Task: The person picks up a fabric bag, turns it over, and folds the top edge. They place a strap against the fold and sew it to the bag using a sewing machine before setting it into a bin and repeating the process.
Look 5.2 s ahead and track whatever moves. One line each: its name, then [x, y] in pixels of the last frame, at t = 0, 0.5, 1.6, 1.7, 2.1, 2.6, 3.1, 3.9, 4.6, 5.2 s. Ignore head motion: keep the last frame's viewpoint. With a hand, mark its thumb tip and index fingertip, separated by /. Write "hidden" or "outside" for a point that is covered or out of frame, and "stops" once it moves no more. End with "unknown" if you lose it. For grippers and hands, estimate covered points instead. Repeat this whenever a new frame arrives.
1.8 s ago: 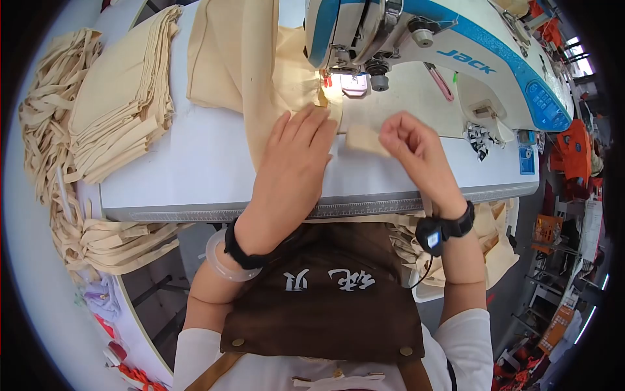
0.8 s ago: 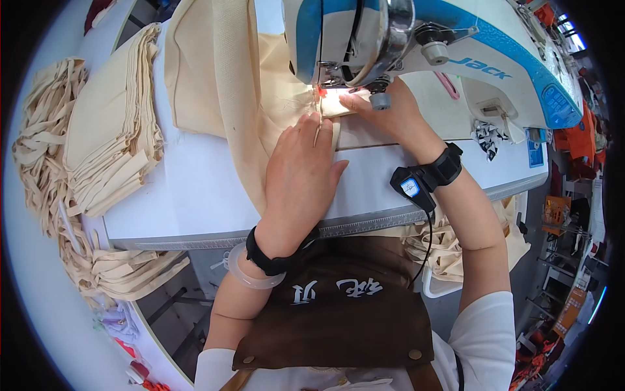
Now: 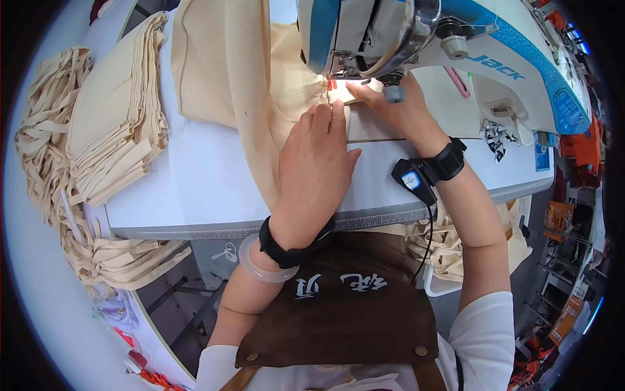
cream fabric bag: [246, 78] [246, 79] [246, 70] [246, 70] [246, 69] [247, 67] [252, 57] [244, 70] [244, 153] [234, 159]
cream fabric strap: [343, 95] [343, 94] [441, 200] [440, 200] [439, 198] [436, 198] [436, 175] stops
left hand: [350, 150]/[341, 102] [352, 150]/[341, 102] [349, 145]/[340, 108] [350, 145]/[340, 107] [351, 142]/[342, 103] [352, 137]/[340, 99] [309, 120]/[302, 95] [281, 107]/[215, 68] [327, 211]/[354, 197] [299, 233]/[312, 218]
right hand: [345, 86]/[373, 91] [345, 88]/[371, 89] [351, 83]/[371, 82] [351, 83]/[370, 83] [360, 77]/[373, 79] [361, 76]/[371, 76] [366, 116]/[378, 87] [281, 175]/[278, 168] [351, 237]/[346, 233] [340, 239]/[323, 226]

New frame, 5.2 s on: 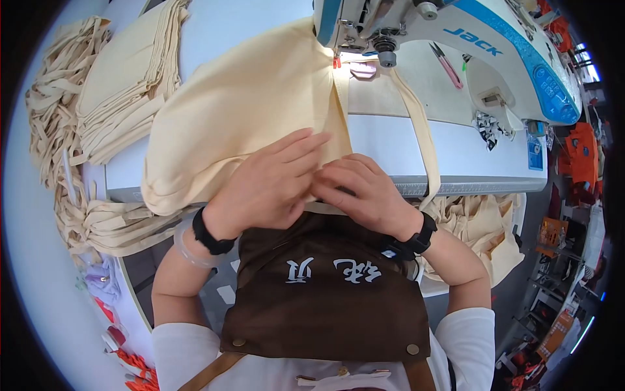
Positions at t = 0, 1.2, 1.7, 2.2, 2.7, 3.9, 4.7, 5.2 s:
cream fabric bag: [244, 112] [271, 119] [263, 116] [250, 123] [264, 124] [249, 121] [253, 115] [250, 107]
left hand: [296, 189]/[310, 173] [317, 185]/[327, 173] [334, 171]/[334, 160] [331, 161]/[315, 107] [329, 187]/[339, 170] [331, 123]/[292, 60] [335, 132]/[291, 59] [333, 123]/[291, 52]
right hand: [335, 201]/[320, 183] [346, 170]/[342, 133] [349, 168]/[338, 144] [360, 167]/[347, 146] [358, 170]/[346, 139] [363, 171]/[362, 161] [359, 173]/[356, 161] [361, 164]/[362, 157]

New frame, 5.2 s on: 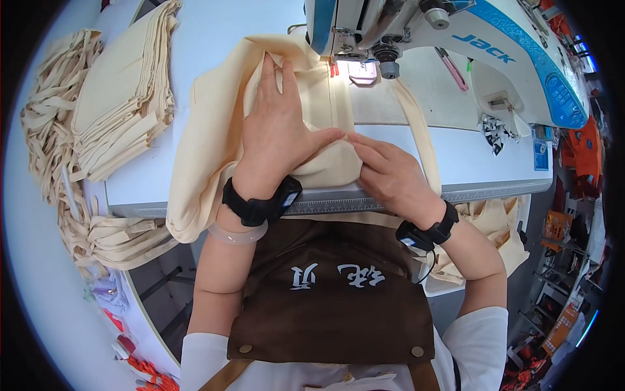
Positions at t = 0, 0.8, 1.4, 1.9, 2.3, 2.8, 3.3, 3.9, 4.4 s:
cream fabric bag: [244, 122] [238, 83] [263, 109] [267, 115] [271, 114] [279, 113] [276, 110] [269, 106] [258, 111]
left hand: [333, 134]/[284, 61] [325, 92]/[294, 50] [330, 189]/[330, 185] [341, 197]/[331, 187] [343, 190]/[326, 183] [340, 191]/[336, 180] [345, 179]/[344, 166] [343, 141]/[358, 106] [341, 145]/[316, 80]
right hand: [363, 177]/[364, 169] [357, 124]/[354, 114] [354, 182]/[338, 156] [359, 178]/[347, 148] [357, 181]/[348, 160] [361, 172]/[352, 148] [363, 177]/[351, 154] [364, 177]/[355, 159] [365, 177]/[355, 164]

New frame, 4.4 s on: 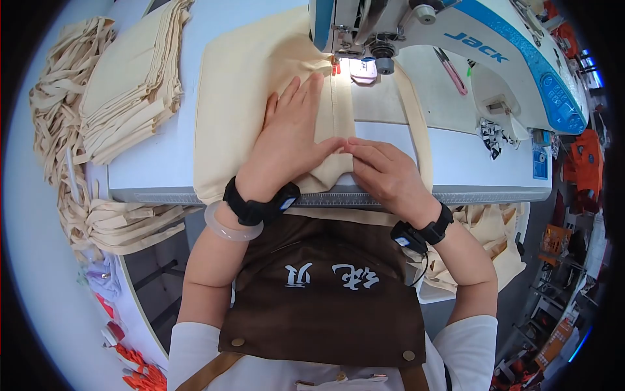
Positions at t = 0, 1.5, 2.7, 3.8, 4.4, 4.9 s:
cream fabric bag: [262, 103] [267, 58] [255, 102] [254, 98] [252, 92] [251, 89]
left hand: [340, 140]/[318, 76] [293, 106]/[293, 98] [315, 190]/[327, 159] [325, 180]/[334, 169] [319, 176]/[332, 164] [318, 173]/[332, 164]
right hand: [361, 172]/[352, 158] [356, 119]/[347, 99] [356, 180]/[341, 159] [360, 161]/[349, 134] stops

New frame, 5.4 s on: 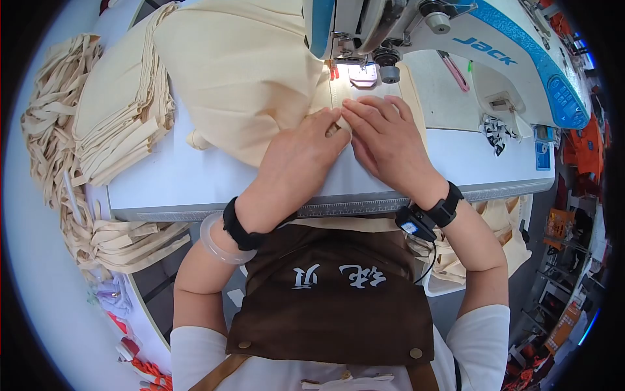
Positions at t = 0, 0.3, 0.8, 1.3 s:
cream fabric bag: [249, 78] [249, 65] [250, 80] [255, 82]
left hand: [326, 149]/[337, 134] [326, 130]/[335, 118] [330, 147]/[330, 127] [327, 147]/[328, 136]
right hand: [360, 139]/[349, 112] [357, 124]/[346, 95] [352, 119]/[357, 94] [357, 103]/[365, 106]

